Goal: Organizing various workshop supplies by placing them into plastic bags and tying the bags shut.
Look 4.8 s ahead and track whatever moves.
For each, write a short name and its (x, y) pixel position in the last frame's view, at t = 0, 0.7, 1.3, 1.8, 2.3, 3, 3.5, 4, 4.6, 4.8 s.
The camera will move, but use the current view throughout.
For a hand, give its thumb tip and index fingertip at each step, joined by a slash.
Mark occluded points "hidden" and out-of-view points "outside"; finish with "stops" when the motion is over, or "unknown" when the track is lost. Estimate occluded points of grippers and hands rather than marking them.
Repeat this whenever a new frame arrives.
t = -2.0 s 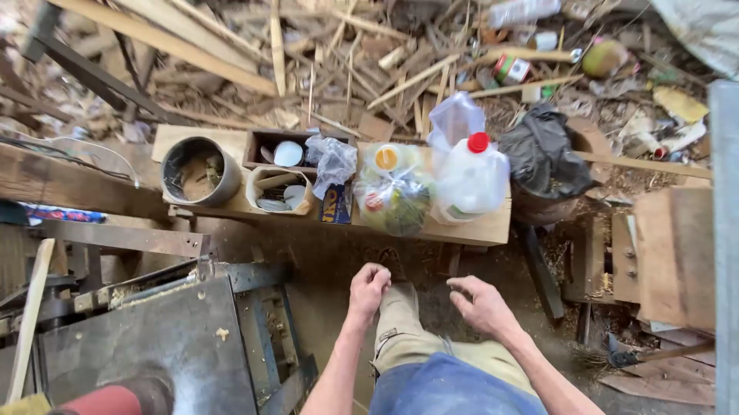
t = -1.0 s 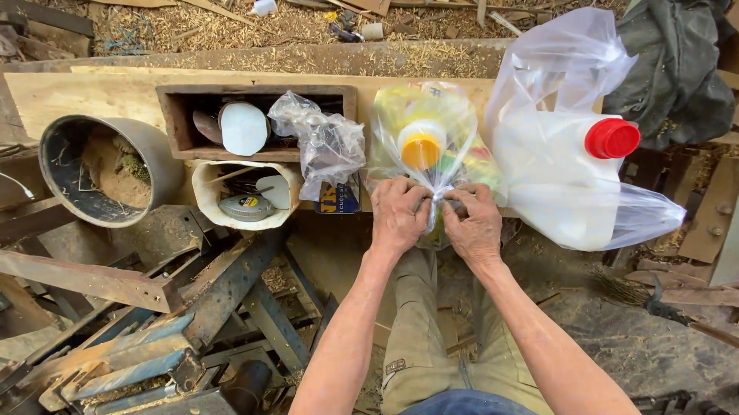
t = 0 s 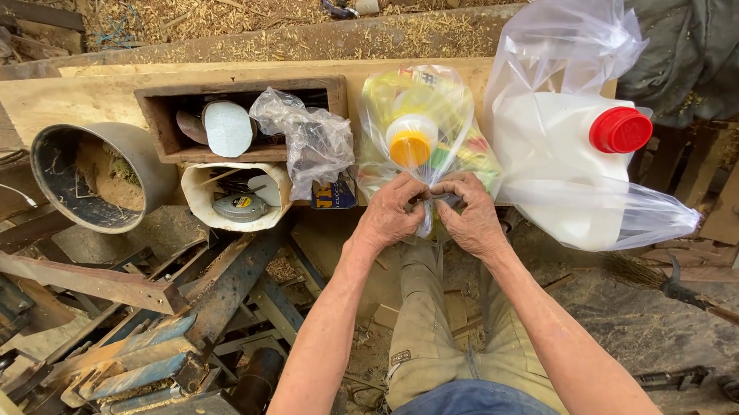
clear knotted plastic bag of bottles with a yellow-capped bottle: (424, 145) (432, 143) (430, 141) (439, 137) (440, 136) (430, 135) (414, 140) (406, 139) stops
left hand: (421, 204)/(426, 200) (427, 205)/(422, 199) (419, 201)/(421, 198) (418, 198)/(420, 200) (427, 202)/(428, 198) (422, 207)/(422, 211) (438, 205)/(438, 205) (440, 206)/(439, 212) (442, 204)/(440, 209) (435, 201)/(438, 204)
right hand: (437, 199)/(432, 191) (443, 191)/(440, 182) (435, 206)/(447, 195) (428, 206)/(437, 191) (428, 201)/(433, 199) (433, 203)/(434, 188) (425, 203)/(429, 198) (418, 204)/(431, 204) (416, 201)/(441, 210) (419, 198)/(447, 212)

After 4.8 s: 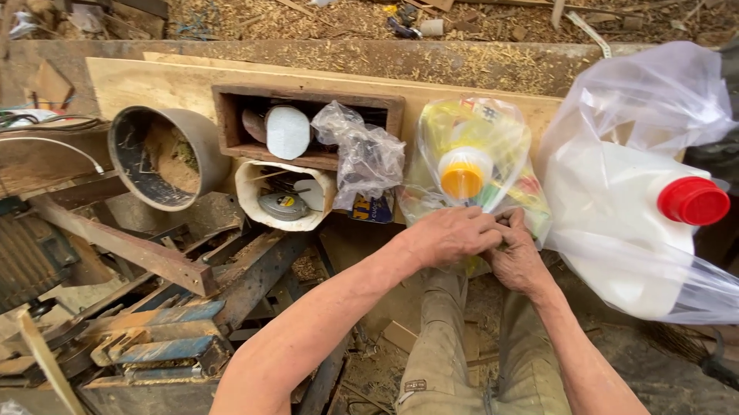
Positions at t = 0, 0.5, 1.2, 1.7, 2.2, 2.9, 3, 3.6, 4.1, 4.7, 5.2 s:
clear knotted plastic bag of bottles with a yellow-capped bottle: (472, 171) (476, 177) (470, 186) (476, 184) (475, 185) (478, 183) (478, 183) (480, 185) (480, 185) (476, 185) (472, 189)
left hand: (480, 236)/(483, 239) (481, 273)/(466, 272) (280, 196)/(284, 194) (302, 190)/(282, 192) (303, 193)/(290, 191) (309, 194)/(284, 195) (313, 193)/(286, 197) (290, 200)/(300, 200) (290, 195)/(297, 200) (287, 190)/(294, 200) (287, 236)/(294, 238)
right hand: (467, 230)/(493, 249) (475, 245)/(479, 242) (481, 239)/(499, 247) (486, 241)/(504, 246) (485, 242)/(504, 248) (489, 243)/(507, 247) (489, 243)/(508, 248) (491, 245)/(510, 250) (490, 244)/(510, 250) (486, 243)/(507, 247) (480, 241)/(500, 247)

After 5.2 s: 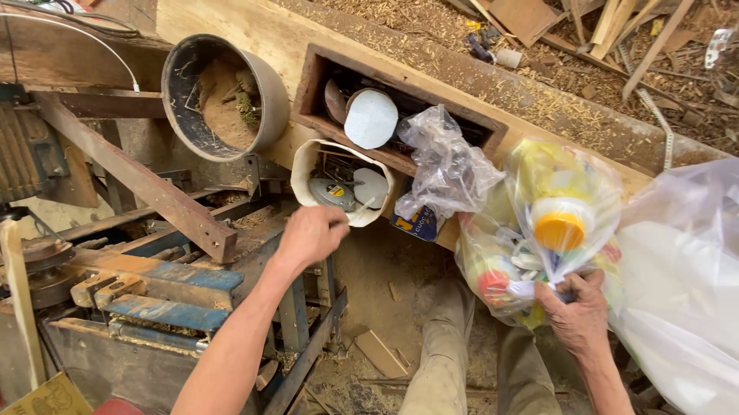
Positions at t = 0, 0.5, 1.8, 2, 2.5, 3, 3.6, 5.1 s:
clear knotted plastic bag of bottles with a yellow-capped bottle: (543, 233) (546, 231) (560, 233) (559, 233) (560, 233) (574, 229) stops
long thin metal nail: hidden (489, 292) (550, 291) (549, 291) (519, 282) (533, 261) (551, 234) hidden
left hand: (342, 224)/(346, 227) (472, 317)/(476, 315) (521, 298)/(541, 298) (522, 293)/(547, 294) (494, 280)/(522, 279) (541, 272)/(542, 275) (559, 269)/(547, 277) (549, 270)/(538, 277)
right hand: (536, 288)/(556, 301) (537, 291)/(550, 292) (547, 288)/(545, 280) (546, 289)/(546, 279) (531, 283)/(547, 285) (538, 280)/(557, 275) (537, 291)/(548, 272) (534, 289)/(544, 277)

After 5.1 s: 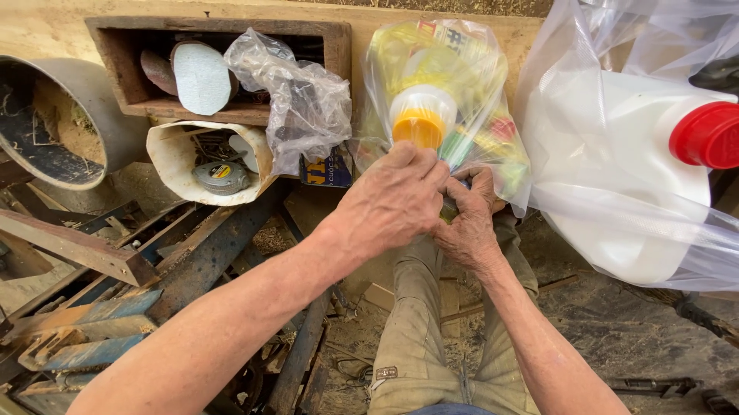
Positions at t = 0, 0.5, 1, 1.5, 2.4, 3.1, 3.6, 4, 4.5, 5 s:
clear knotted plastic bag of bottles with a yellow-capped bottle: (440, 120) (435, 125) (430, 124) (430, 132) (424, 132) (426, 129) (426, 130) (428, 129) (429, 128) (422, 129)
long thin metal nail: hidden hidden hidden (415, 211) (420, 210) (407, 211) (419, 207) (426, 205) (378, 272) (409, 228)
left hand: (418, 183)/(414, 194) (424, 189)/(418, 197) (424, 178)/(426, 187) (394, 220)/(405, 222) (408, 220)/(420, 220) (385, 228)/(397, 218) (404, 224)/(417, 212) (412, 222)/(426, 213) (381, 280)/(384, 269) (389, 257)/(400, 244)
right hand: (422, 207)/(428, 190) (425, 205)/(430, 193) (427, 208)/(424, 205) (436, 201)/(442, 201) (432, 198)/(433, 195) (432, 202)/(439, 193) (436, 204)/(441, 190) (438, 204)/(446, 185) (433, 207)/(458, 217) (432, 201)/(437, 196)

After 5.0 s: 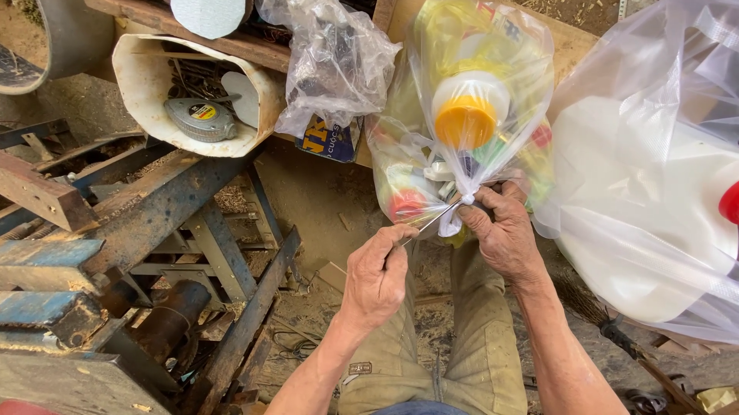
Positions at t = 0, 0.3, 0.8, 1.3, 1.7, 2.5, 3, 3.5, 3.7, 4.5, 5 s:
long thin metal nail: (427, 225) (432, 223) (434, 222) (447, 216) (445, 220) (462, 203) (453, 209) (455, 204) (458, 205) (468, 197) (459, 209)
left hand: (399, 252)/(414, 240) (404, 245)/(419, 239) (413, 238)/(423, 233) (422, 236)/(436, 222) (425, 239)/(442, 220) (446, 209)/(458, 206) (431, 219)/(445, 215) (438, 215)/(451, 208) (439, 220)/(453, 211) (449, 215)/(464, 214) (450, 222)/(459, 212)
right hand: (458, 201)/(461, 197) (459, 204)/(463, 192) (462, 205)/(468, 193) (462, 204)/(469, 193) (462, 199)/(477, 193) (477, 202)/(480, 189) (463, 205)/(476, 187) (457, 195)/(473, 185) (455, 202)/(474, 184) (465, 187)/(478, 183) (475, 205)/(480, 190)

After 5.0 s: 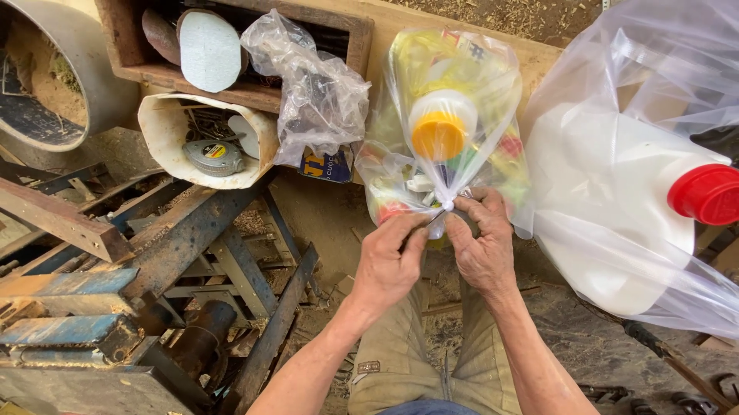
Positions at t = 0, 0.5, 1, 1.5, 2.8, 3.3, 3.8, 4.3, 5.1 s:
clear knotted plastic bag of bottles with a yellow-capped bottle: (445, 136) (446, 137) (444, 137) (445, 136) (456, 144) (466, 134) (466, 130) (458, 134) (451, 133)
long thin metal nail: (432, 219) (429, 220) (432, 219) (436, 213) (465, 232) (448, 202) (454, 215) (447, 227) (412, 198)
left hand: (425, 231)/(432, 222) (401, 242)/(417, 226) (413, 233)/(424, 222) (416, 222)/(430, 210) (445, 239)/(440, 248) (426, 199)/(423, 206) (445, 211)/(438, 225) (436, 222)/(427, 233) (388, 202)/(381, 209)
right hand: (449, 215)/(454, 200) (447, 206)/(452, 203) (447, 211)/(460, 208) (450, 210)/(461, 211) (446, 213)/(449, 227) (456, 211)/(453, 203) (450, 201)/(449, 207) (438, 214)/(433, 218) (445, 209)/(436, 216)

